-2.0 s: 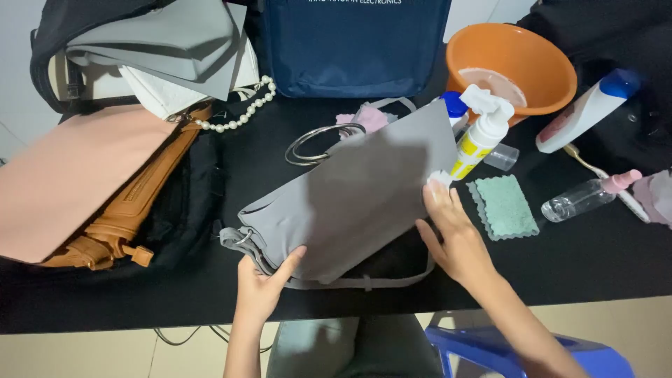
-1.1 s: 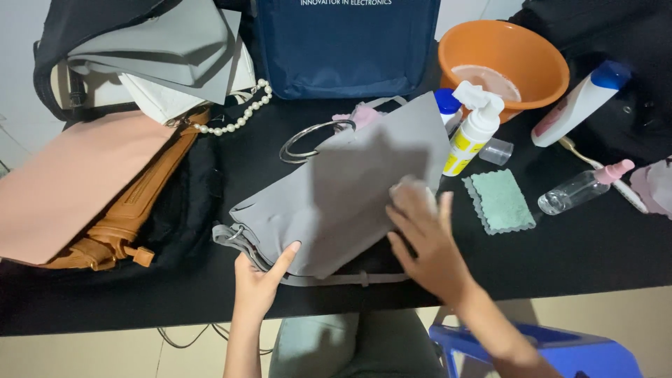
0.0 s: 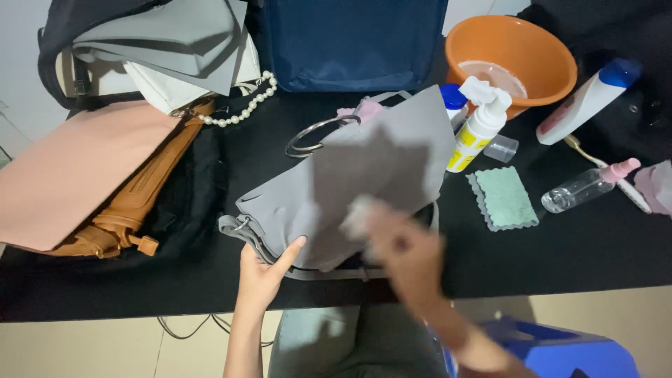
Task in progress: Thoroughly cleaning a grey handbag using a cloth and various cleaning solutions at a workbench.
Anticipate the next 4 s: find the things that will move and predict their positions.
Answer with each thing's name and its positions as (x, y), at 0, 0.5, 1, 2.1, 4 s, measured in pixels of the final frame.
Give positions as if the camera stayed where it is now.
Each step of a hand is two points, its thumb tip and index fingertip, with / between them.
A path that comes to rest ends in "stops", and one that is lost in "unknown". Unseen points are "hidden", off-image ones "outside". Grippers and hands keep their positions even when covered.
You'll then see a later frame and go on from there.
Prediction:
crumpled white wipe: (360, 218) (403, 137) (306, 202) (327, 254) (498, 195)
white cotton pad: (478, 90) (478, 90) (478, 90) (478, 90) (490, 39)
left hand: (301, 240)/(294, 220) (303, 238)/(300, 236) (300, 242)/(292, 220) (304, 250)/(293, 227) unknown
right hand: (371, 229)/(370, 219) (402, 179)/(391, 142) (317, 236)/(293, 216) (370, 243)/(329, 258) (488, 44)/(495, 47)

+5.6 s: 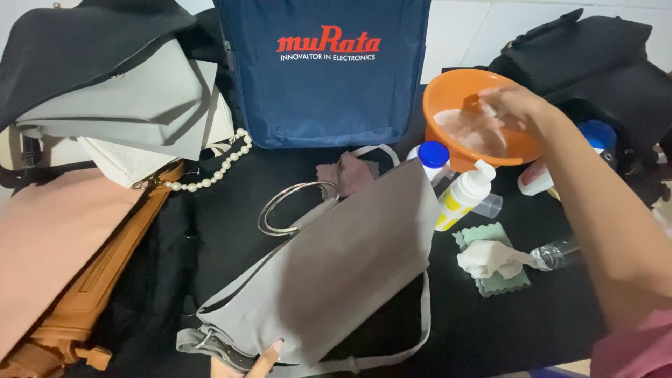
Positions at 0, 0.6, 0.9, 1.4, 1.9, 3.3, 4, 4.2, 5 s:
white cotton pad: (489, 113) (490, 114) (492, 115) (498, 97) (480, 94) (484, 112) (398, 295) (389, 210) (388, 240)
left hand: (281, 346)/(245, 304) (282, 347)/(235, 308) (283, 347)/(235, 305) (282, 347)/(232, 309) (279, 343)/(242, 305) (277, 349)/(262, 310) stops
right hand: (482, 97)/(478, 98) (480, 81)/(483, 109) (492, 87)/(494, 95) (502, 70)/(514, 80) (470, 89)/(468, 98) (503, 118)/(507, 111) (404, 250)/(416, 272) (402, 220)/(396, 185) (400, 272)/(374, 243)

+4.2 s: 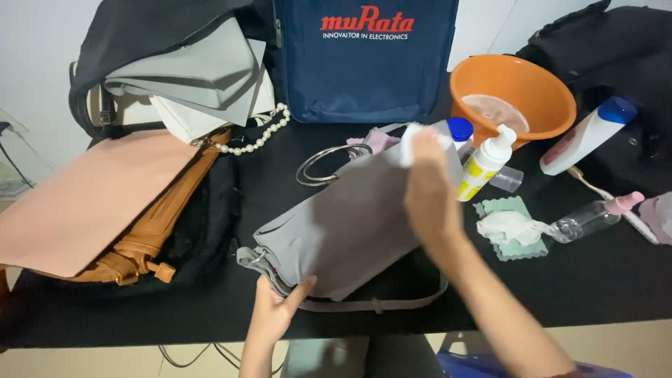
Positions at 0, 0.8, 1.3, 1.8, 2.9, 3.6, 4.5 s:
grey handbag with ring handles: (357, 215) (356, 213) (360, 206) (354, 210) (349, 186) (342, 176) (342, 176)
white cotton pad: (418, 142) (413, 179) (327, 222) (424, 155) (419, 236) (407, 250) (393, 254)
left hand: (314, 274)/(299, 248) (316, 273)/(301, 245) (313, 274)/(302, 247) (315, 273)/(301, 245) (297, 243)/(266, 209) (313, 230)/(285, 202) (386, 245)/(392, 247)
right hand: (427, 166)/(424, 133) (422, 217)/(400, 189) (345, 257)/(318, 236) (418, 194)/(403, 161) (438, 231)/(428, 225) (427, 238)/(418, 232) outside

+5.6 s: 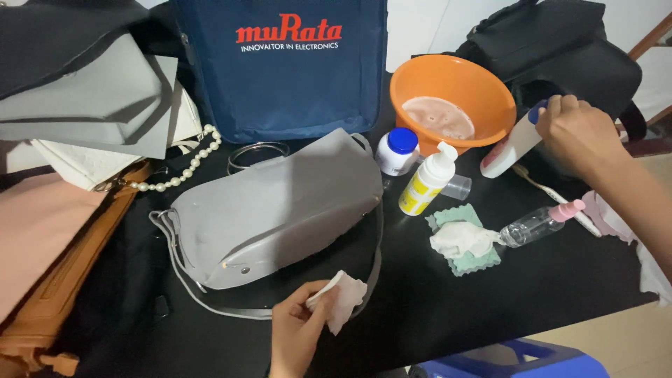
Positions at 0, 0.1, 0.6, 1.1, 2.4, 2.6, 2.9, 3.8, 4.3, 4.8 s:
white cotton pad: (341, 299) (341, 300) (326, 299) (374, 260) (330, 285) (333, 276) (338, 274) (341, 271) (337, 268) (339, 289)
tall white bottle with blue flip cap: (517, 142) (517, 141) (538, 143) (499, 187) (381, 261) (403, 248) (412, 240) (420, 240) (425, 233) (630, 130)
left hand: (332, 291)/(340, 287) (331, 291)/(340, 290) (314, 291)/(323, 290) (466, 344)/(370, 245) (323, 296)/(328, 265) (318, 281)/(333, 262) (317, 277)/(341, 263) (327, 275)/(351, 271) (309, 278)/(330, 252) (325, 294)/(344, 274)
right hand: (542, 117)/(557, 118) (541, 116)/(558, 120) (580, 116)/(593, 108) (531, 196)/(525, 133) (371, 270)/(369, 230) (383, 244)/(366, 214) (398, 220)/(365, 215) (405, 217)/(362, 213) (414, 250)/(418, 202) (609, 88)/(613, 111)

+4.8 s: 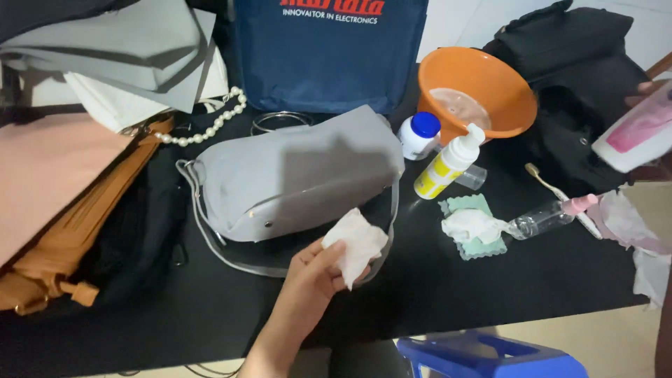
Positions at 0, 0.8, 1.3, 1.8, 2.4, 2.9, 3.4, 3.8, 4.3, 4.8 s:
white cotton pad: (355, 244) (363, 252) (395, 238) (487, 5) (446, 94) (490, 76) (489, 84) (484, 83) (484, 79) (483, 51)
tall white bottle with blue flip cap: (640, 131) (544, 134) stops
left hand: (343, 245)/(360, 232) (346, 258)/(363, 245) (378, 243)/(390, 247) (306, 277)/(311, 248) (301, 300)/(308, 270) (302, 303)/(314, 279) (304, 302)/(314, 283) (303, 302)/(315, 284) stops
right hand: (626, 90)/(627, 113) (551, 116)/(601, 80) (451, 211)/(437, 199) (479, 33)/(488, 23) (457, 93)/(458, 99) (490, 67)/(486, 61) (503, 49)/(501, 67) (488, 67)/(476, 65) (496, 71)/(486, 69) (479, 52)/(483, 62)

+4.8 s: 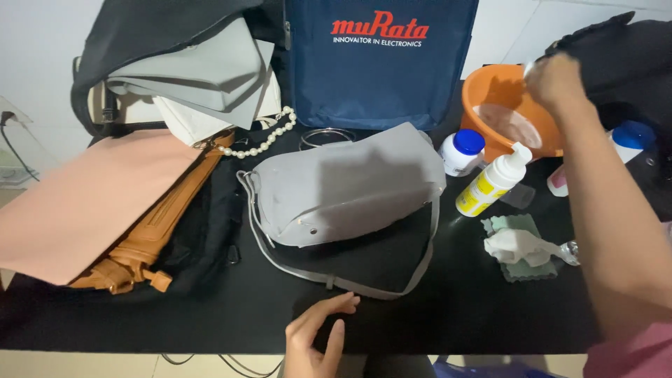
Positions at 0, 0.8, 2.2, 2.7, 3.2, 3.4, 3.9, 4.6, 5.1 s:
grey handbag with ring handles: (344, 186) (344, 186) (353, 194) (366, 201) (359, 207) (367, 203) (360, 211) (371, 209) (375, 218)
white cotton pad: (532, 71) (330, 171) (383, 163) (321, 197) (377, 165) (298, 204) (422, 161) (318, 273) (451, 238)
left hand: (340, 317)/(352, 294) (331, 166)/(326, 160) (293, 210)/(285, 195) (296, 242)/(291, 213) (299, 259)/(294, 215) (298, 264)/(292, 215) (299, 271)/(289, 216) (291, 271)/(290, 226) (300, 288)/(290, 234)
right hand: (528, 73)/(532, 82) (336, 166)/(340, 161) (400, 170)/(395, 171) (326, 225)/(302, 201) (388, 190)/(382, 161) (322, 228)/(295, 195) (431, 186)/(414, 154) (343, 290)/(314, 289) (464, 257)/(436, 252)

